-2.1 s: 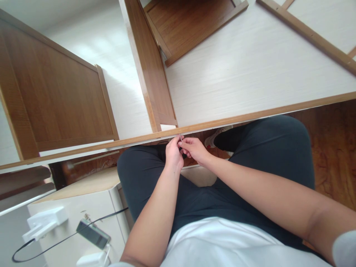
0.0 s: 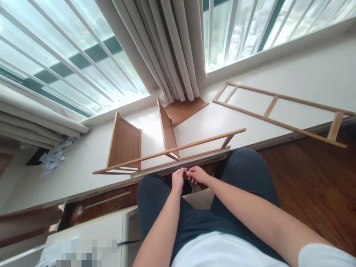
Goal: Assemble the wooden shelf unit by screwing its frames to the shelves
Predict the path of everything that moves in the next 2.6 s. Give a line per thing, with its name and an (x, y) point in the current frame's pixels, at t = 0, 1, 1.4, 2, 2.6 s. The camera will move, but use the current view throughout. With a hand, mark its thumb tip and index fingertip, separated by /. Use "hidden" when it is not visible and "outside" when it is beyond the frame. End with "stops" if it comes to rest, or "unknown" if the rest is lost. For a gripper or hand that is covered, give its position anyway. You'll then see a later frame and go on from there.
small metal hex key: (186, 174) (229, 166) (231, 166) stops
left hand: (184, 166)/(187, 170) (165, 159)/(167, 146) (168, 154)/(171, 140) (166, 156)/(169, 143) (166, 154)/(169, 142)
right hand: (185, 174)/(187, 177) (232, 169)/(233, 174) stops

